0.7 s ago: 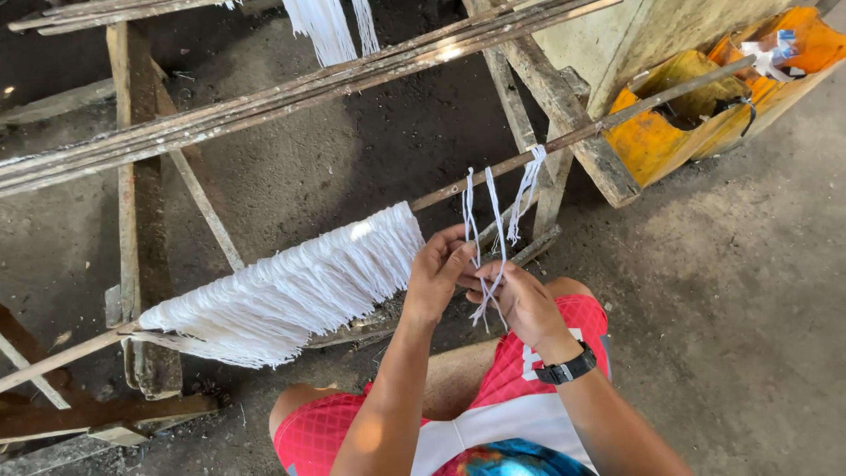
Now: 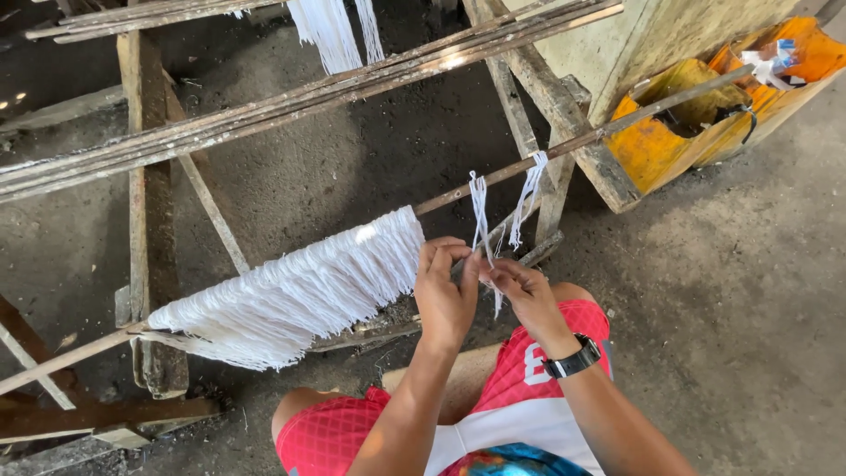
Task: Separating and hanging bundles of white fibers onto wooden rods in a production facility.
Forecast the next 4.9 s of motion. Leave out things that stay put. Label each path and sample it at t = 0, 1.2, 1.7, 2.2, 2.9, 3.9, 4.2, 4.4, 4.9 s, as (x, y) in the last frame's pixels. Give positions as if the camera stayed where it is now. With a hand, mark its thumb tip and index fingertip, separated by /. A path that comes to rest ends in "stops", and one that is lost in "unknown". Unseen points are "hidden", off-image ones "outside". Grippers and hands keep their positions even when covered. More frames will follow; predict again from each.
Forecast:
small bunch of white strings: (484, 231) (479, 226) (470, 208) stops
single white string: hidden hidden hidden (441, 259) (442, 274) (440, 261) (437, 241) (442, 241) (458, 247)
left hand: (470, 248)/(467, 251) (472, 272)/(482, 279) (429, 293)/(432, 284) (414, 272)/(411, 249) (428, 257)/(431, 258) (432, 270)/(427, 263) (436, 271)/(432, 272) (431, 279)/(423, 279) (416, 275)/(412, 269)
right hand: (490, 271)/(478, 263) (492, 283)/(482, 282) (456, 253)/(447, 241) (439, 229)/(433, 225) (437, 247)/(434, 245) (437, 260)/(433, 257) (432, 266)/(434, 262) (441, 262)/(438, 265) (472, 266)/(471, 276)

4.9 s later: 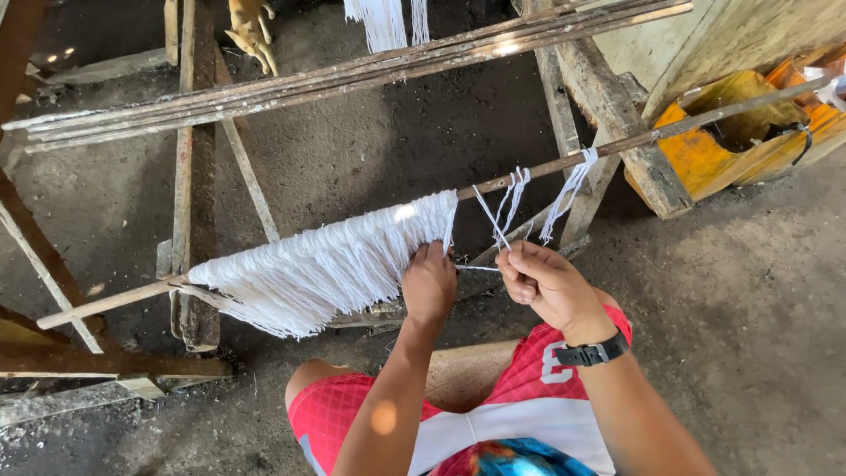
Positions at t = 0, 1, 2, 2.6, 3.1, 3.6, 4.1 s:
small bunch of white strings: (512, 200) (512, 200) (514, 227) (515, 223) (517, 226) (518, 226) (513, 234)
single white string: (498, 235) (486, 249) (496, 233) (498, 225) (492, 229) (493, 236) (495, 238)
left hand: (445, 261)/(441, 255) (447, 290)/(426, 264) (509, 230)/(504, 220) (504, 233)/(503, 233) (500, 243)/(502, 237) (499, 249)/(501, 244) (495, 302)/(483, 286)
right hand: (510, 256)/(508, 266) (497, 318)/(492, 317) (513, 238)/(511, 228) (510, 248)/(516, 226) (523, 230)/(524, 224) (516, 237)/(519, 240) (510, 290)/(506, 287)

